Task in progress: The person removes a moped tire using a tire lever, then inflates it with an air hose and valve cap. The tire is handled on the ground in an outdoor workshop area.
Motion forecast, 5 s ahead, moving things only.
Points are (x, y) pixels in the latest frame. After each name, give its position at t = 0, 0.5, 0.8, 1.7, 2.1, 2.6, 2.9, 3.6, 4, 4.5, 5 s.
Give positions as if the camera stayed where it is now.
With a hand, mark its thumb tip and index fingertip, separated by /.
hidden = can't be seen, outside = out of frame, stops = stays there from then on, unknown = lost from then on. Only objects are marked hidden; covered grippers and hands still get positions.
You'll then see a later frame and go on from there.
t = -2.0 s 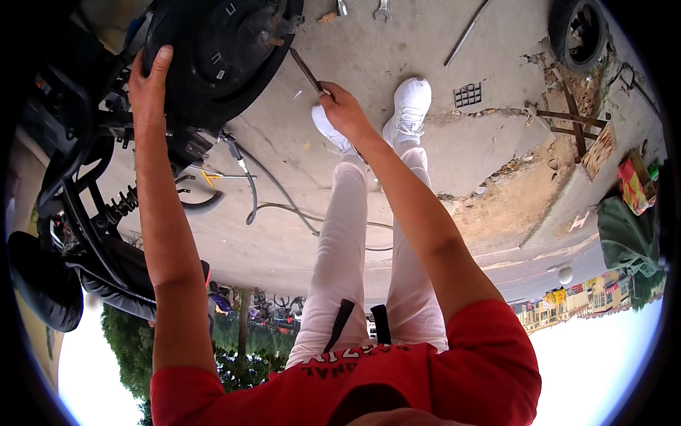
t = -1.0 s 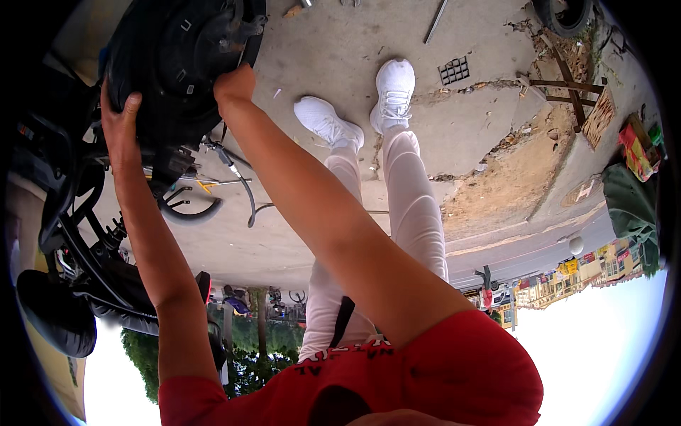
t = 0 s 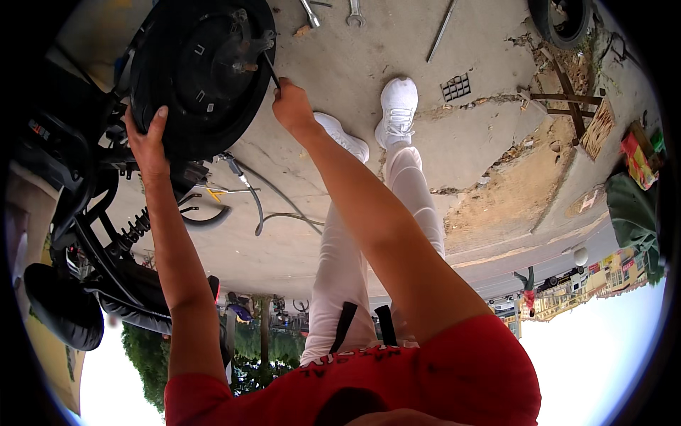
black moped wheel with tire: (202, 72) (202, 72) (200, 77) (198, 93) (200, 82) (204, 79) (204, 79) (203, 83) (200, 84) (217, 84) (205, 81)
flat steel tire lever: (276, 81) (257, 74) (286, 99) (360, 48) (315, 98) (264, 89) (262, 82) (316, 39) (312, 45) (332, 41) (339, 35)
left hand: (163, 104)/(135, 98) (164, 103)/(139, 99) (165, 104)/(138, 98) (151, 103)/(136, 99) (156, 101)/(137, 101) (158, 100)/(140, 97) (166, 106)/(141, 99) (170, 91)/(143, 90) (153, 96)/(136, 90) (209, 92)/(169, 86) (217, 92)/(172, 86)
right hand: (278, 93)/(279, 86) (245, 98)/(262, 79) (271, 89)/(268, 86) (382, 63)/(394, 65) (326, 108)/(332, 117) (256, 110)/(263, 108) (251, 97)/(256, 91) (333, 47)/(350, 39) (332, 52)/(348, 46) (340, 47)/(345, 42) (317, 53)/(318, 38)

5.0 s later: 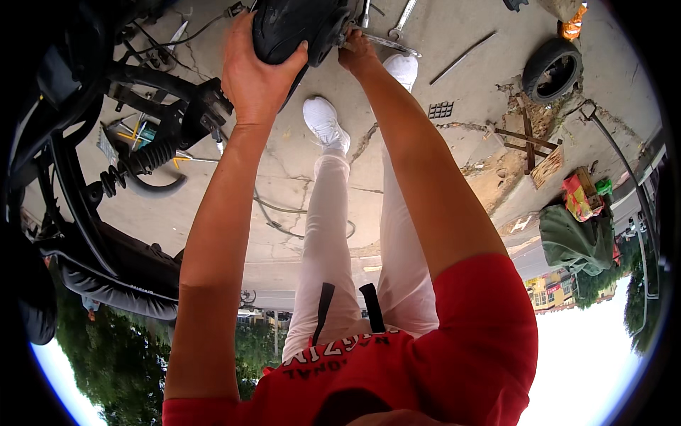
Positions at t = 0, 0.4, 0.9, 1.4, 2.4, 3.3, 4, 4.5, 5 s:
black moped wheel with tire: (298, 30) (295, 8) (288, 12) (284, 27) (274, 46) (282, 48) (286, 33) (288, 42) (286, 51)
flat steel tire lever: (383, 42) (374, 37) (364, 37) stops
long steel tire lever: (462, 56) (462, 56) (464, 58) (470, 62) (328, 64) (286, 179) (307, 183) (321, 66) (315, 56)
left hand: (303, 46)/(257, 15) (292, 41)/(248, 10) (270, 48)/(230, 15) (281, 41)/(225, 10) (269, 89)/(222, 69) (279, 95)/(233, 65) (283, 81)/(246, 67) (283, 83)/(244, 70) (281, 85)/(240, 73)
right hand: (343, 45)/(348, 32) (353, 52)/(354, 36) (446, 67)/(455, 74) (455, 66)/(453, 65) (352, 59)/(369, 53) (302, 168)/(301, 192) (343, 189)/(341, 209) (366, 68)/(380, 89) (356, 54)/(374, 74)

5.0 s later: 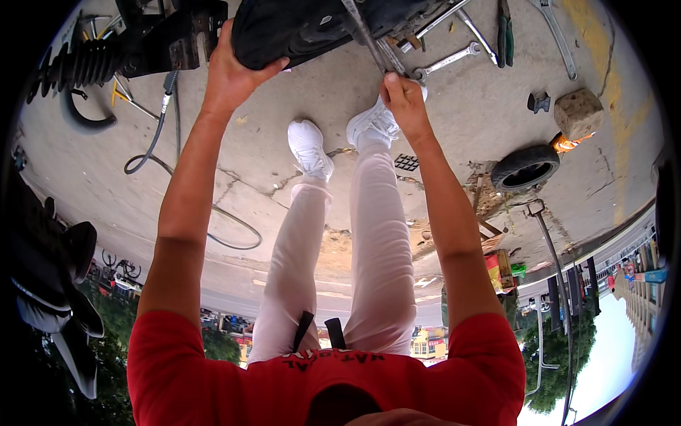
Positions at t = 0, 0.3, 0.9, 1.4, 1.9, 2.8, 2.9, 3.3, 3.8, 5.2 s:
black moped wheel with tire: (319, 23) (320, 27) (314, 33) (332, 20) outside (380, 21) (385, 19) (415, 7) (368, 13) outside
long steel tire lever: (372, 47) (381, 55) (382, 51) (386, 133) (449, 152) (456, 188) (477, 158) (455, 190) (362, 57) (559, 89)
left hand: (286, 58)/(250, 19) (287, 59)/(251, 21) (282, 59)/(244, 20) (295, 51)/(261, 24) (318, 54)/outside (365, 63)/(376, 20) (368, 59)/(378, 16) (352, 44)/outside (341, 21)/outside (389, 41)/outside
right hand: (387, 72)/(387, 101) (393, 91)/(391, 120) (394, 74)/(393, 103) (411, 180)/(395, 235) (486, 169)/(502, 213) (479, 229)/(465, 234) (495, 213)/(499, 209) (461, 258)/(449, 265) (353, 93)/(327, 116) (599, 160)/(590, 117)

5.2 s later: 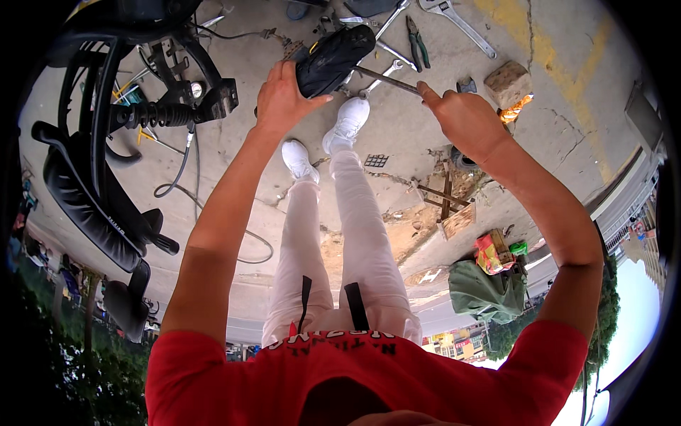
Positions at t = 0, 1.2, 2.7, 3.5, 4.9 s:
black moped wheel with tire: (330, 62) (311, 69) (324, 57) (318, 72) (289, 83)
long steel tire lever: (399, 84) (298, 110) (330, 105) (395, 80) (293, 166)
left hand: (316, 91)/(295, 66) (311, 55)/(300, 25) (305, 83)/(292, 55) (313, 101)/(300, 79) (272, 112)/(251, 88)
right hand: (446, 109)/(430, 88) (296, 130)/(284, 156) (337, 131)/(332, 147) (416, 83)/(448, 99) (310, 207)/(309, 190)

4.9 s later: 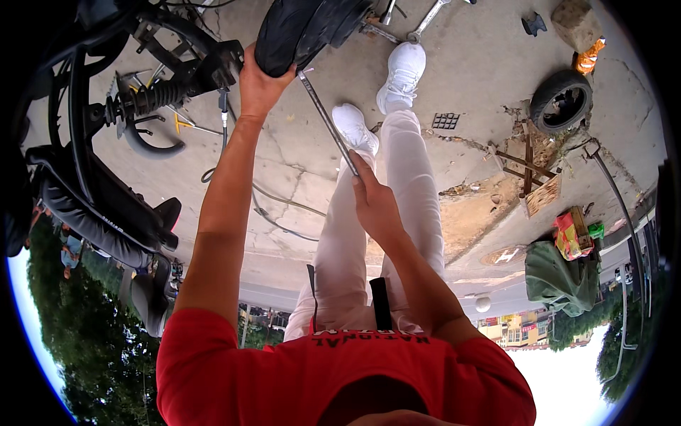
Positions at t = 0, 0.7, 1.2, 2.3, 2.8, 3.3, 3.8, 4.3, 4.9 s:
black moped wheel with tire: (309, 27) (306, 18) (300, 17) (299, 40) (310, 19) (310, 11) (300, 31) (303, 22) (302, 35)
long steel tire lever: (331, 126) (327, 94) (320, 84) (331, 110) (331, 106) (337, 93) (340, 95) (338, 85) (356, 81)
left hand: (296, 64)/(262, 42) (290, 51)/(264, 38) (281, 43)/(257, 32) (298, 69)/(265, 51) (294, 56)/(268, 52) (291, 53)/(265, 48) (299, 50)/(260, 54) (304, 52)/(272, 54) (301, 66)/(269, 55)
right hand: (357, 179)/(356, 156) (365, 155)/(361, 124) (362, 138)/(355, 109) (361, 153)/(357, 134) (359, 150)/(356, 129) (371, 131)/(364, 111) (366, 132)/(364, 114) (356, 120)/(356, 108) (378, 108)/(375, 97)

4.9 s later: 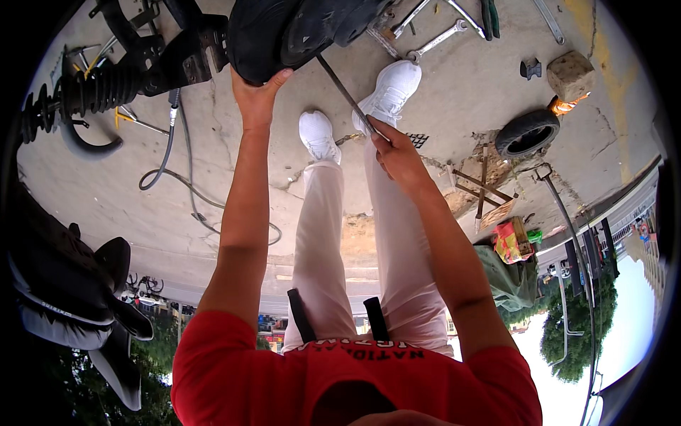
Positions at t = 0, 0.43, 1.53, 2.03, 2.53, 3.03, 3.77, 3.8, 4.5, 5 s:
black moped wheel with tire: (300, 30) (286, 35) outside (320, 22) (313, 27) (311, 19) (319, 21) (321, 21) (327, 9) (305, 29)
long steel tire lever: (349, 98) (342, 102) (367, 50) (313, 64) (336, 56) (327, 80) (393, 98) (398, 96) (419, 47) (316, 147)
right hand: (372, 135)/(366, 120) (366, 138)/(360, 125) (377, 109)/(367, 137) (318, 101)/(306, 126) (355, 94)/(351, 121) (348, 111)/(348, 132) (437, 134)/(445, 157) (447, 133)/(456, 156) (475, 73)/(493, 102) (340, 199)/(332, 184)

